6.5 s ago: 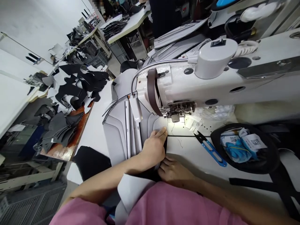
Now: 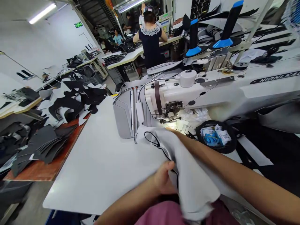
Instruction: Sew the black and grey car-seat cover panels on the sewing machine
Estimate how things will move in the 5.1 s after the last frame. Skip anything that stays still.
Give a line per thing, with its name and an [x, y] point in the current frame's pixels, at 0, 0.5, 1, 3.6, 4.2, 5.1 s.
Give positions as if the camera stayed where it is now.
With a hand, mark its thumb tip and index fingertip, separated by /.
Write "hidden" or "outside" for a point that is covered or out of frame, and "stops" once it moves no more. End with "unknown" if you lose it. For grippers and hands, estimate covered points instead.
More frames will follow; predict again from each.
grey car-seat cover panel: [133, 112] [133, 112] [133, 112] [133, 112] [133, 112] [135, 103]
black panel with orange stripe and pale backing: hidden [192, 167] [170, 173] [126, 200] [151, 169] [145, 162]

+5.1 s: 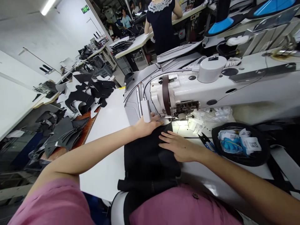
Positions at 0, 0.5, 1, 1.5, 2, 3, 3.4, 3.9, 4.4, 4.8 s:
grey car-seat cover panel: [140, 100] [138, 106] [131, 116] [130, 119] [132, 126] [131, 118] stops
black panel with orange stripe and pale backing: [150, 162] [152, 165] [148, 174] [147, 175] [145, 183] [148, 175] [150, 172] [157, 178] [155, 169] [158, 168]
left hand: [155, 125]/[164, 122] [150, 124]/[157, 119] [158, 139]/[165, 129] [161, 140]/[167, 129] [166, 138]/[170, 127] [161, 134]/[170, 125] [164, 136]/[170, 125] [165, 137]/[169, 126] [165, 131]/[170, 128] [166, 135]/[169, 126]
right hand: [173, 151]/[160, 145] [176, 153]/[162, 143] [166, 153]/[157, 139] [169, 163]/[156, 147] [163, 164]/[160, 161] [173, 174]/[163, 172] [164, 164]/[161, 166] [165, 165]/[159, 165] [164, 158]/[159, 158] [176, 161]/[158, 152]

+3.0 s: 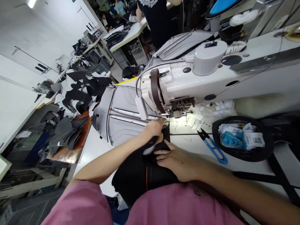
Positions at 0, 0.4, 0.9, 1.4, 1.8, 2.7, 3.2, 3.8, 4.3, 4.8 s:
grey car-seat cover panel: [127, 116] [126, 116] [128, 117] [126, 116] [126, 115] [126, 116] [126, 116] [124, 116] [124, 114] [123, 109]
black panel with orange stripe and pale backing: [145, 174] [147, 170] [154, 176] [152, 167] [154, 167] [154, 171] [155, 173] [154, 170] [157, 170] [156, 164]
left hand: [158, 132]/[167, 122] [161, 134]/[167, 121] [163, 134]/[166, 123] [162, 128]/[167, 125] [163, 132]/[166, 122] [163, 133]/[166, 120] [164, 133]/[167, 122] [165, 131]/[169, 122] [163, 132]/[167, 124] [164, 123]/[166, 125]
right hand: [170, 172]/[160, 170] [161, 162]/[159, 163] [162, 163]/[156, 162] [162, 156]/[157, 155] [173, 159]/[154, 151] [170, 156]/[169, 158] [169, 157]/[168, 159] [168, 150]/[164, 147] [175, 152]/[169, 148] [177, 138]/[165, 131]

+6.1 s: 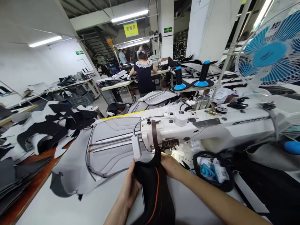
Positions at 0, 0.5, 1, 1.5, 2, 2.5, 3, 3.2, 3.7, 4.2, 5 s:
grey car-seat cover panel: [109, 145] [105, 141] [113, 138] [114, 142] [112, 143] [109, 152] [113, 178] [112, 178] [111, 178] [110, 183] [116, 178]
black panel with orange stripe and pale backing: [155, 191] [145, 187] [144, 199] [141, 224] [140, 217] [141, 217] [157, 182] [159, 194] outside [161, 206] outside
left hand: [137, 160]/[144, 159] [142, 170]/[144, 161] [118, 181]/[115, 184] [150, 163]/[152, 155] [153, 161]/[154, 160] [144, 169]/[154, 158] [153, 168]/[156, 166] [155, 167]/[156, 163] [146, 206]/[149, 186] [150, 208]/[152, 185] [154, 186]/[159, 172]

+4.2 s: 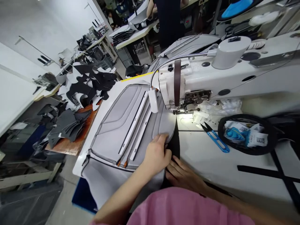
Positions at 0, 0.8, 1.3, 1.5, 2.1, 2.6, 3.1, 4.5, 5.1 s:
grey car-seat cover panel: [131, 128] [135, 125] [134, 124] [132, 122] [133, 115] [135, 107] [136, 106] [136, 94] [136, 95]
black panel with orange stripe and pale backing: [173, 150] [171, 163] [164, 170] [162, 173] [161, 169] [155, 167] [158, 165] [167, 131] [171, 127]
left hand: [164, 149]/[167, 135] [169, 136]/[175, 127] [171, 141]/[174, 128] [171, 141]/[173, 129] [172, 127]/[175, 125] [172, 124]/[176, 123] [172, 127]/[172, 121] [166, 124]/[164, 122] [167, 129]/[171, 125]
right hand: [164, 175]/[159, 170] [175, 155]/[167, 151] unknown

